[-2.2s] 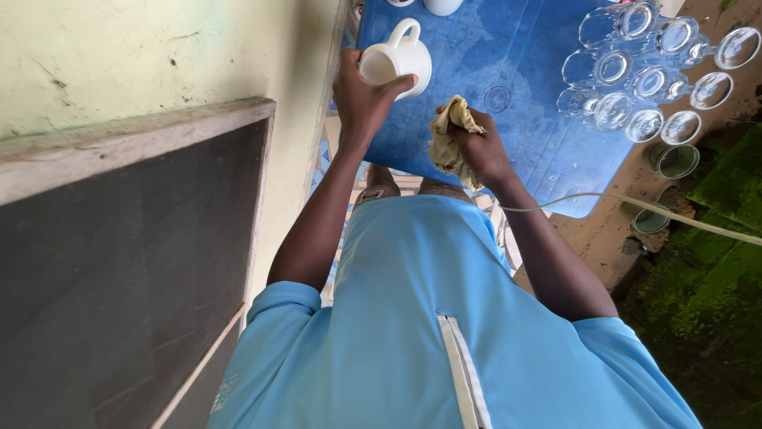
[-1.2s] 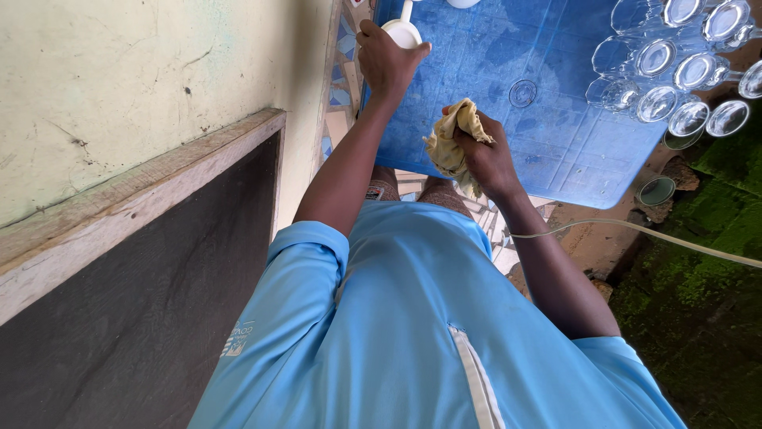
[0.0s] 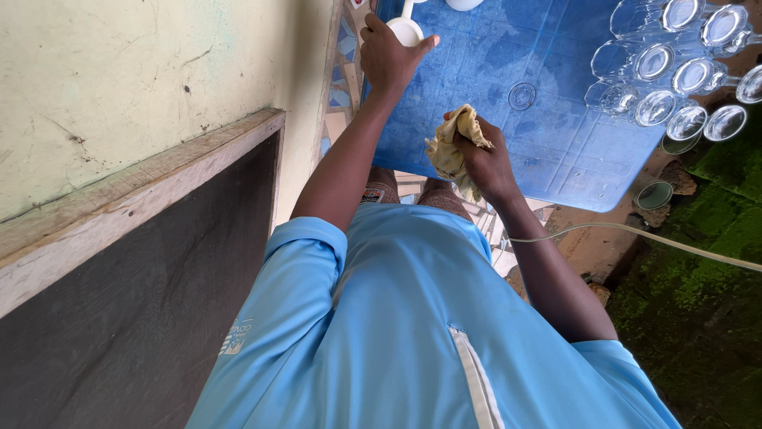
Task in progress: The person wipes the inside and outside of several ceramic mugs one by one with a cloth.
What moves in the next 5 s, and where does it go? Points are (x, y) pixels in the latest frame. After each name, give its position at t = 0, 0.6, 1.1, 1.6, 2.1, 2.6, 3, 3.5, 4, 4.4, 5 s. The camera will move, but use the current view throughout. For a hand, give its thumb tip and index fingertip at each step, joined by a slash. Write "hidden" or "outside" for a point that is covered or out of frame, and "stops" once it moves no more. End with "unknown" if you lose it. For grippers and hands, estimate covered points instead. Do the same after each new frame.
pale yellow cloth: (455, 145) (451, 148) (435, 151) (431, 168) (439, 195) (378, 272) (361, 353) outside outside outside outside
left hand: (436, 37)/(376, 20) (420, 60)/(376, 33) (403, 113)/(369, 90) (390, 132)/(367, 122) (412, 167)/(403, 161) (360, 263)/(354, 259) (354, 358)/(336, 358) outside outside outside outside
right hand: (453, 132)/(442, 116) (450, 137)/(440, 120) (434, 139)/(423, 123) (428, 158)/(412, 141) (425, 189)/(413, 180) (367, 275)/(353, 266) (354, 356)/(341, 349) outside outside outside outside

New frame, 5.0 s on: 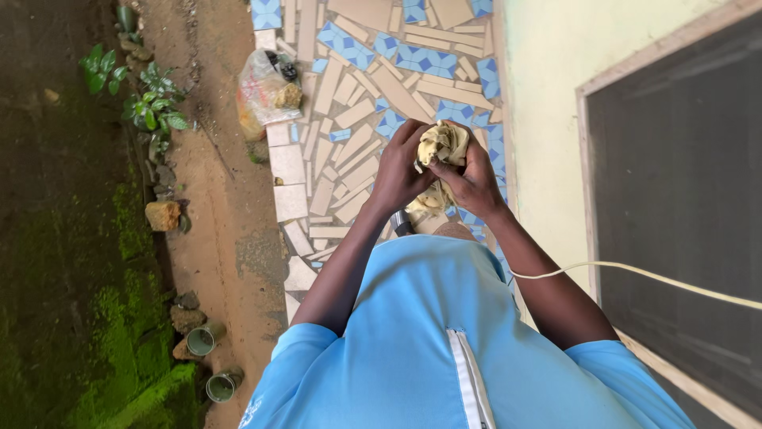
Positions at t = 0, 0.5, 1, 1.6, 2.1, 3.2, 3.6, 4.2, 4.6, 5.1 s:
pale yellow cloth: (441, 151) (395, 78) outside outside outside outside outside outside outside outside
left hand: (439, 166)/(438, 127) (384, 106)/(376, 62) outside outside outside outside outside outside outside outside
right hand: (431, 163)/(441, 123) (398, 88)/(390, 49) outside outside outside outside outside outside outside outside

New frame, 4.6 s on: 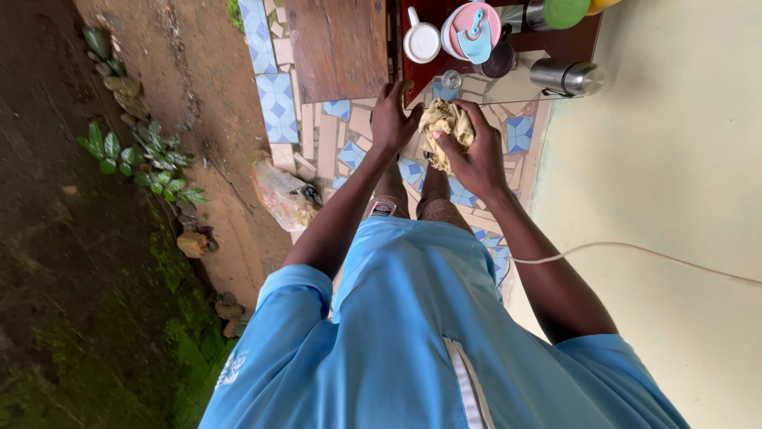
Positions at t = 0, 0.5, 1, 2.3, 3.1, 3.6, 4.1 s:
pale yellow cloth: (445, 131) (449, 110) (446, 98) (405, 158) (412, 215) (392, 229) (512, 177)
white mug with black print: (421, 43) (421, 43) (423, 45) (370, 102) (383, 177) (351, 160) (417, 215)
left hand: (421, 107)/(409, 81) (430, 71)/(420, 19) (432, 69)/(419, 23) (335, 107)/(345, 62) (349, 165)/(350, 117) (333, 171)/(320, 102) (413, 223)/(368, 140)
right hand: (434, 129)/(448, 98) (442, 114)/(450, 88) (439, 102)/(447, 79) (380, 185)/(410, 118) (386, 219)/(395, 194) (369, 237)/(387, 210) (500, 206)/(534, 156)

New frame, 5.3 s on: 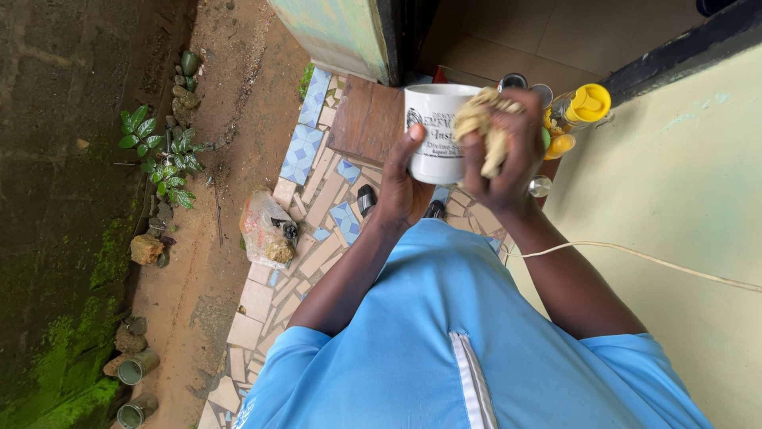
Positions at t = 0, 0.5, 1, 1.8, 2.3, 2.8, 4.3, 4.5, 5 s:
pale yellow cloth: (482, 124) (430, 167) (490, 115) (492, 120) (450, 150) (444, 157) (469, 137) (441, 160) (453, 147)
white mug with black print: (439, 131) (425, 113) (431, 130) (435, 134) (408, 124) (396, 115) (411, 131) (384, 122) (391, 125)
left hand: (414, 132)/(440, 120) (409, 120)/(421, 99) (423, 146)/(423, 109) (434, 156)/(429, 109) (398, 131)/(401, 98) (401, 130)/(400, 99) (437, 157)/(406, 111) (405, 139)/(376, 106) (397, 148)/(390, 108)
right hand: (470, 131)/(490, 112) (409, 178)/(420, 158) (482, 104)/(485, 97) (489, 111)/(489, 107) (437, 157)/(445, 137) (430, 161)/(442, 144) (464, 131)/(465, 115) (428, 169)/(432, 149) (447, 150)/(454, 129)

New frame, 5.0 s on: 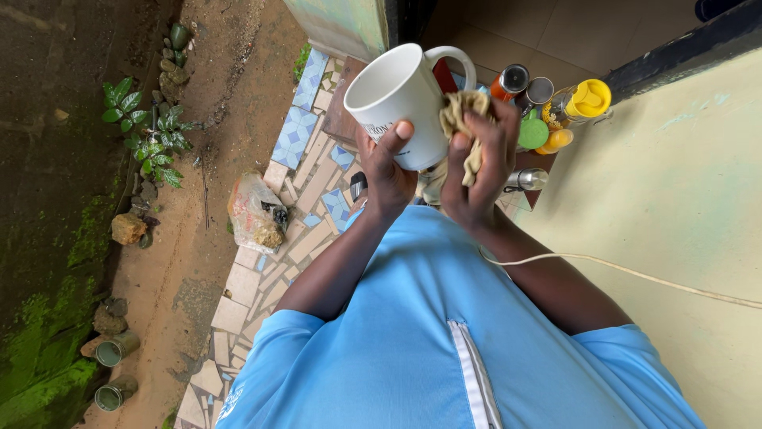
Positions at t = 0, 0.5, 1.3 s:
pale yellow cloth: (462, 131) (445, 150) (476, 96)
left hand: (403, 130)/(397, 89) (364, 122)/(394, 95) (416, 136)/(400, 91)
right hand: (456, 134)/(464, 113) (457, 135)/(462, 116) (492, 74)/(502, 53)

